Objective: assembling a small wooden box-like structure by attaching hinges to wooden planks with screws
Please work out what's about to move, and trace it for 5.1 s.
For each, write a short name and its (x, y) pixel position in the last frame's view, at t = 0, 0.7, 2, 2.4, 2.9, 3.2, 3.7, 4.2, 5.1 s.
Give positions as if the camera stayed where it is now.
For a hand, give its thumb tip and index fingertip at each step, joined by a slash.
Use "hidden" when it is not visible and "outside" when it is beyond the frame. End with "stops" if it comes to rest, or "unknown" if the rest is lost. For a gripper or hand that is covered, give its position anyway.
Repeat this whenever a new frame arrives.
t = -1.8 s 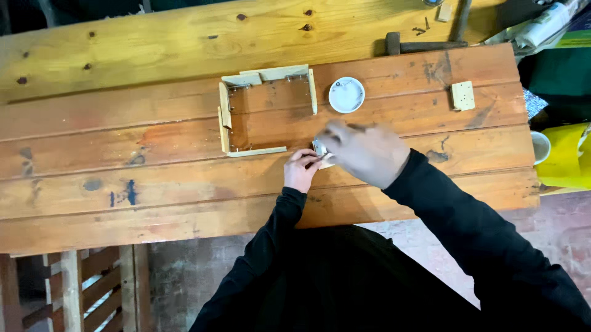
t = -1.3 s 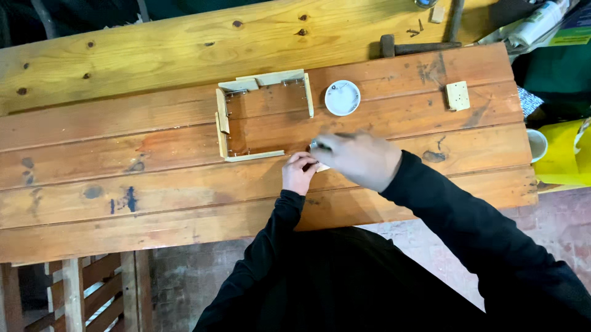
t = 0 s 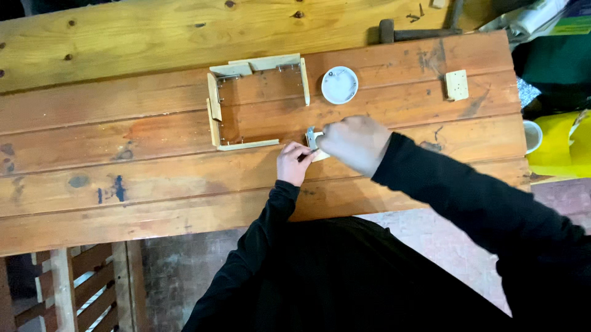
screwdriver with black and green handle: (316, 149) hidden hidden hidden (406, 147) (391, 123) stops
small metal screw: hidden hidden hidden hidden hidden hidden hidden (332, 137) (314, 135)
left hand: (315, 154)/(311, 155) (313, 155)/(309, 153) (312, 154)/(307, 154) (316, 153)/(311, 153) (319, 153)/(314, 152) (319, 153)/(316, 148) (321, 154)/(316, 149) (327, 164)/(307, 120) (325, 162)/(312, 125)
right hand: (334, 140)/(341, 149) (320, 141)/(326, 147) (310, 151)/(327, 155) (323, 141)/(330, 139) (396, 155)/(401, 148) (361, 92)/(364, 89) (341, 76)/(344, 72) (332, 139)/(331, 135) (317, 137)/(318, 131)

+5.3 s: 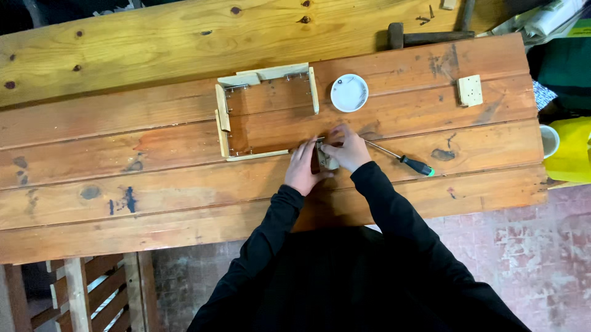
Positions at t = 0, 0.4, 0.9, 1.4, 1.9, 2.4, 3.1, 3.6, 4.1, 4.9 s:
screwdriver with black and green handle: (400, 158) (400, 158) (400, 158) (410, 164) (400, 190) (338, 211) (313, 217) (304, 260) (309, 226) hidden
left hand: (334, 174)/(317, 137) (314, 162)/(317, 145) (317, 152)/(317, 147) stops
right hand: (322, 145)/(329, 132) (322, 149)/(330, 135) (320, 148)/(329, 136) (419, 172)/(428, 155) (373, 144)/(380, 135) (339, 146)/(347, 137) (340, 147)/(347, 141) (332, 147)/(323, 134) (323, 147)/(323, 124) (324, 158)/(320, 145)

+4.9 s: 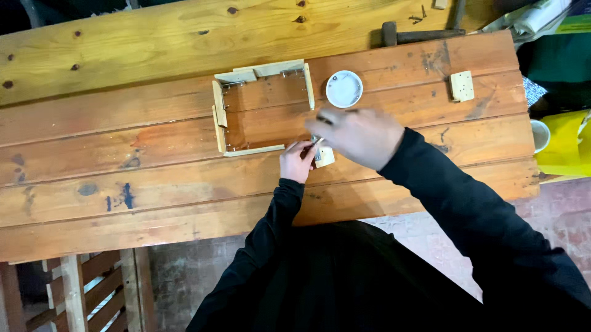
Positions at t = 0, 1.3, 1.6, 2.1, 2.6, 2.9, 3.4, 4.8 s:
screwdriver with black and green handle: (319, 136) hidden hidden hidden (308, 143) (317, 138) hidden hidden
right hand: (322, 145)/(318, 132) (314, 143)/(332, 144) (327, 138)/(326, 139) (321, 139)/(321, 138) (323, 133)/(333, 137) (324, 146)/(329, 134) (324, 132)/(332, 142) (316, 142)/(327, 154)

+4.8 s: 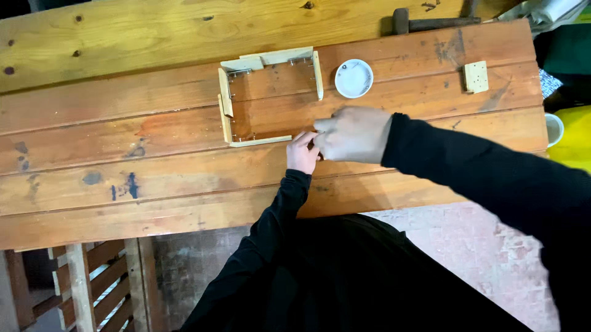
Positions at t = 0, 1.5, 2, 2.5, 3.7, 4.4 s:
right hand: (330, 133)/(341, 146) (344, 117)/(337, 125) (336, 112)/(341, 126) (335, 121)/(343, 133) (331, 126)/(340, 139) (346, 120)/(351, 119)

